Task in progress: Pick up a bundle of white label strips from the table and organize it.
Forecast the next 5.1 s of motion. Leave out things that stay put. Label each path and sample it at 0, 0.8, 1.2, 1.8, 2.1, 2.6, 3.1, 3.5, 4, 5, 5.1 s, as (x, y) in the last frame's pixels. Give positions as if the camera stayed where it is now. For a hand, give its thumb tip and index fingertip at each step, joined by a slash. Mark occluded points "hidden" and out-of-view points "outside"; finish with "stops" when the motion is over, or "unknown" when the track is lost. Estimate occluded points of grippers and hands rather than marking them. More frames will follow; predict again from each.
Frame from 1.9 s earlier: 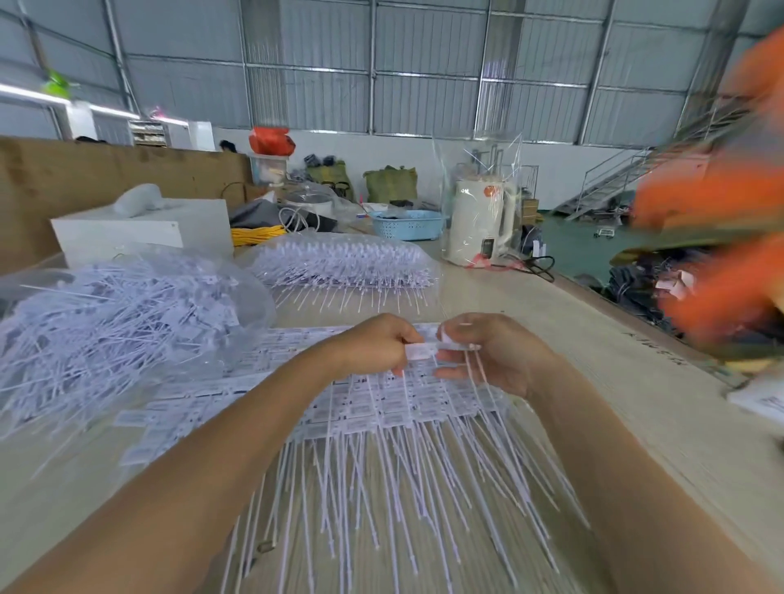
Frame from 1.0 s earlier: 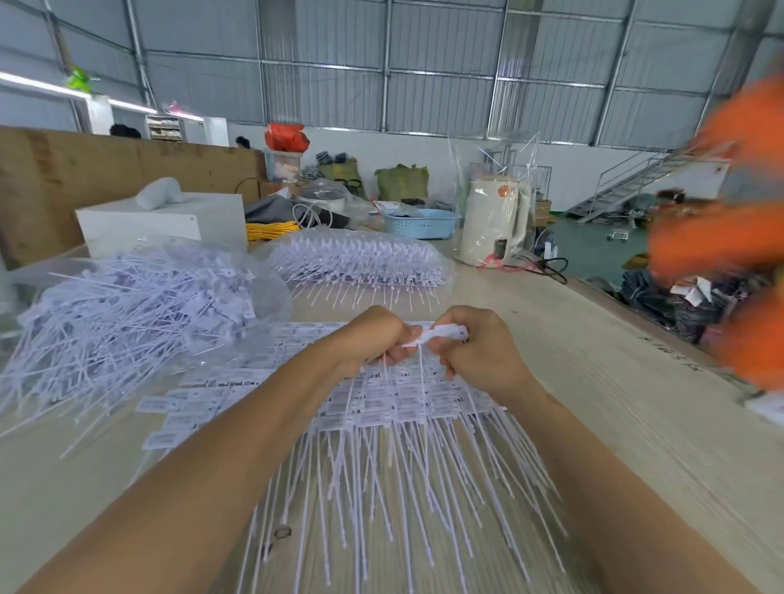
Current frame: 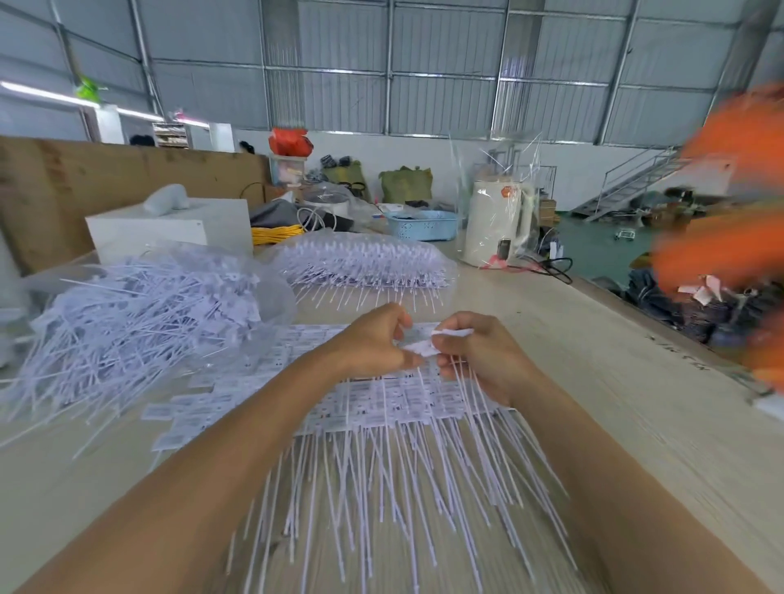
bundle of white label strips: (443, 345) (441, 337) (483, 331) (427, 345) (429, 353) (519, 323) (430, 350) (435, 343) (425, 345) (438, 353) (438, 353)
left hand: (425, 357)/(417, 336) (422, 340)/(408, 350) (394, 363)/(420, 365) (409, 352)/(393, 356) (407, 346)/(394, 367) (375, 363)/(399, 361) (406, 366)/(415, 327) (406, 339)/(405, 337) (393, 342)/(404, 347) (414, 351)/(418, 329) (413, 357)/(411, 333)
right hand: (432, 340)/(438, 340) (448, 337)/(441, 334) (457, 318)/(460, 317) (416, 346)/(412, 336) (423, 359)/(422, 354) (493, 307)/(492, 298) (422, 351)/(429, 347) (416, 347)/(418, 333) (413, 352)/(410, 340) (421, 357)/(423, 345) (418, 356)/(421, 346)

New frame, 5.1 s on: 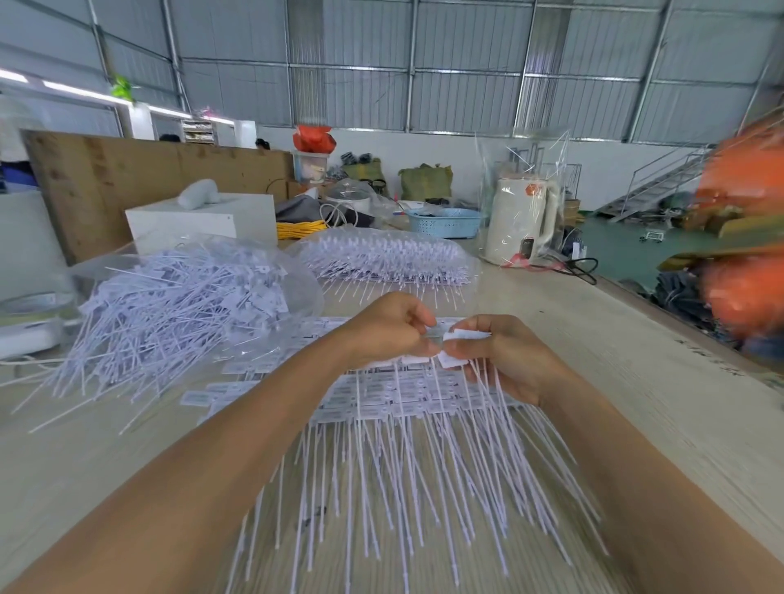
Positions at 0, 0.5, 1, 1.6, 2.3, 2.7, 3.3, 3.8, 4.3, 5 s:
bundle of white label strips: (463, 348) (461, 343) (548, 309) (461, 343) (467, 330) (569, 309) (453, 345) (470, 332) (466, 329) (521, 324)
left hand: (437, 351)/(436, 327) (442, 337)/(431, 362) (424, 327)/(424, 343) (415, 358)/(437, 348) (434, 332)/(432, 346) (416, 327)/(406, 346) (419, 348)/(438, 371) (435, 325)/(431, 339) (439, 324)/(430, 325) (455, 277)/(442, 306)
right hand: (443, 349)/(446, 340) (447, 349)/(451, 331) (524, 291)/(531, 274) (441, 354)/(443, 332) (444, 339)/(460, 322) (541, 285)/(562, 275) (437, 342)/(444, 326) (443, 332)/(459, 320) (446, 330)/(463, 328) (488, 291)/(488, 291)

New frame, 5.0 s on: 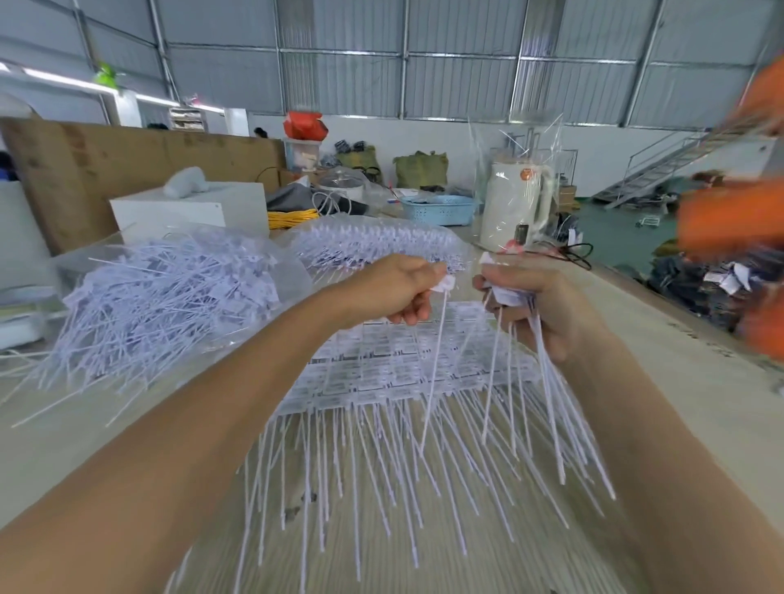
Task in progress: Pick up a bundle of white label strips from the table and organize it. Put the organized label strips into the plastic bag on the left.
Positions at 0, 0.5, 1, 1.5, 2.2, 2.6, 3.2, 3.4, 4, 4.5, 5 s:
bundle of white label strips: (512, 309) (477, 322) (480, 322) (448, 306) (407, 296) (367, 290) (152, 305) (191, 306) hidden hidden hidden
clear plastic bag of loose white label strips: (178, 303) (178, 303) (178, 303) (178, 303) (178, 303) (178, 303) (178, 303) (172, 288) (181, 284) (175, 284) (166, 282)
left hand: (445, 262)/(433, 291) (459, 253)/(458, 289) (508, 366)/(473, 326) (479, 339)/(472, 337) (444, 298)/(429, 315) (354, 305)/(357, 346) (118, 342)/(116, 371) (148, 310)/(156, 326) (229, 288)/(186, 281) (255, 307)/(223, 261) (252, 301)/(211, 255)
right hand: (478, 275)/(479, 276) (444, 296)/(443, 283) (466, 272)/(474, 270) (440, 235)/(442, 247) (372, 264)/(388, 263) (345, 255)/(360, 254) (164, 282)/(190, 288) (226, 308)/(239, 290) (266, 276)/(261, 211) (239, 217)/(248, 220) (283, 243)/(287, 240)

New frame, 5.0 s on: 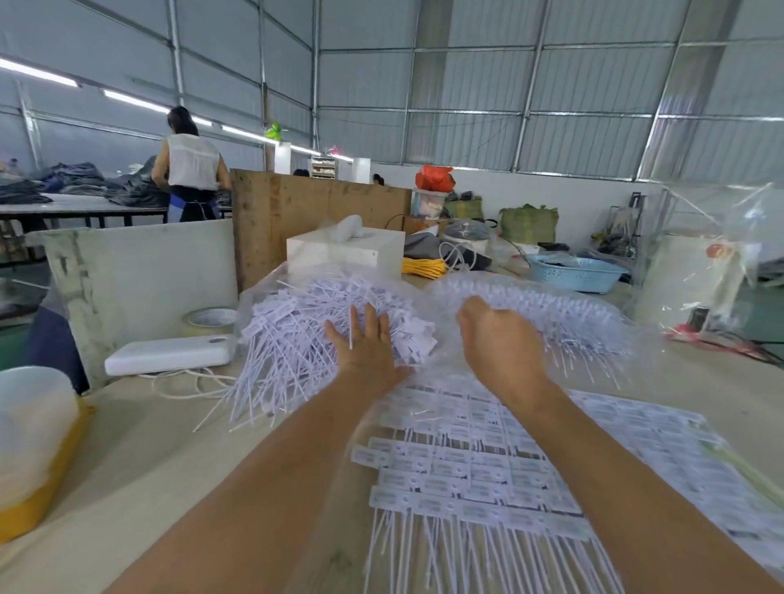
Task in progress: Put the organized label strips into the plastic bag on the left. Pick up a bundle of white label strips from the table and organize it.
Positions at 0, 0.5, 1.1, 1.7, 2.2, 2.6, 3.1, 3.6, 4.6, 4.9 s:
bundle of white label strips: hidden (618, 532) (689, 546) (702, 575) (692, 496) (726, 530) (726, 459) (728, 458) (693, 466) (686, 463)
clear plastic bag of loose white label strips: (343, 331) (335, 335) (354, 344) stops
left hand: (409, 359)/(377, 306) (377, 398)/(375, 356) (655, 549)/(612, 520) (632, 562)/(609, 541) (661, 479)/(663, 464) (662, 509)/(664, 504) (734, 453)/(701, 452) (723, 440)/(723, 460) (656, 460)/(687, 451) (673, 461)/(682, 427)
right hand: (470, 313)/(471, 308) (605, 372)/(609, 339) (755, 507)/(733, 474) (734, 533)/(735, 515) outside outside (752, 463)/(761, 470) (738, 452)/(759, 477) (729, 422)/(745, 436) (688, 456)/(701, 464)

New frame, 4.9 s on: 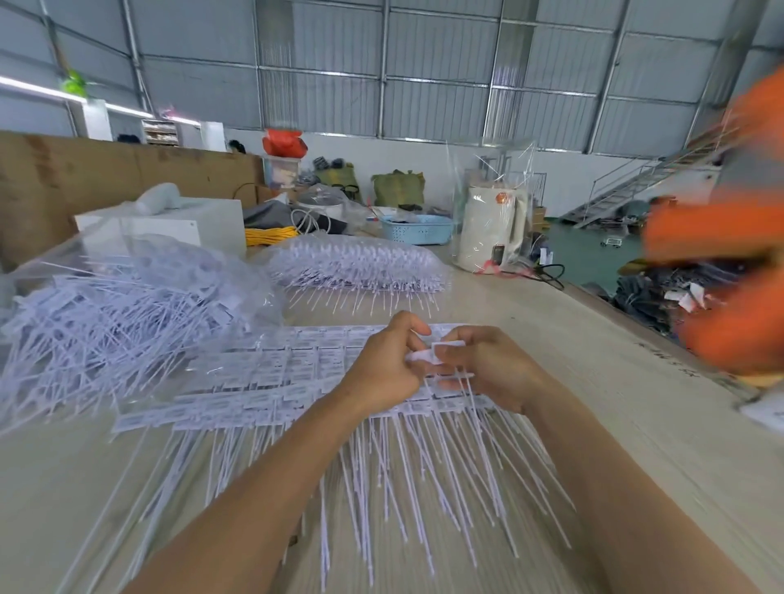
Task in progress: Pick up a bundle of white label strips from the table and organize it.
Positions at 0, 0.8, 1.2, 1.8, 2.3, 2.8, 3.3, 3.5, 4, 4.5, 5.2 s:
bundle of white label strips: (437, 356) (439, 350) (419, 355) (442, 359) (435, 356) (422, 360) (433, 358) (436, 351) (427, 363) (421, 345) (429, 354)
left hand: (426, 357)/(428, 330) (421, 336)/(415, 360) (407, 352)/(416, 367) (431, 357)/(420, 387) (422, 341)/(417, 370) (416, 349)/(425, 370) (421, 356)/(421, 352) (438, 353)/(420, 342) (420, 346)/(410, 373) (405, 336)/(396, 353) (406, 351)/(408, 328)
right hand: (432, 350)/(437, 353) (436, 345)/(437, 354) (494, 317)/(494, 316) (440, 344)/(441, 346) (431, 352)/(432, 354) (508, 319)/(514, 319) (424, 347)/(428, 351) (430, 341)/(433, 346) (422, 353)/(419, 361) (440, 324)/(437, 327) (420, 347)/(423, 348)

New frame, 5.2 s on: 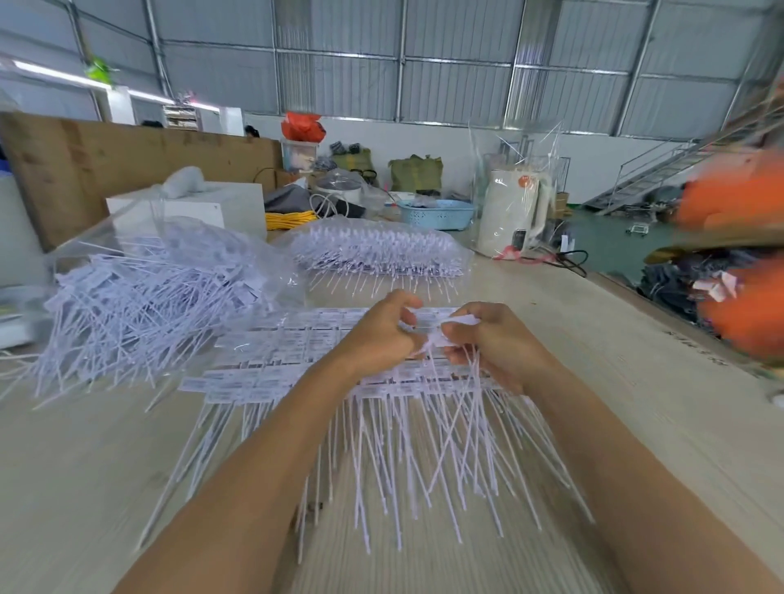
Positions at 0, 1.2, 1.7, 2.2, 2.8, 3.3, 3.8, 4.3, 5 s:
bundle of white label strips: (450, 336) (558, 309) (456, 330) (453, 329) (446, 328) (462, 317) (469, 331) (455, 331) (554, 318)
left hand: (426, 332)/(429, 310) (408, 303)/(417, 321) (416, 335)/(431, 329) (416, 320)/(425, 322) (427, 319)/(424, 349) (439, 310)/(420, 341) (421, 346)/(435, 352) (432, 329)/(422, 355) (417, 318)/(415, 343)
right hand: (440, 328)/(444, 329) (550, 288)/(552, 278) (443, 319)/(446, 319) (442, 330)/(447, 329) (436, 331)/(437, 324) (472, 311)/(475, 315) (455, 332)/(457, 326) (440, 335)/(439, 321) (538, 291)/(542, 283)

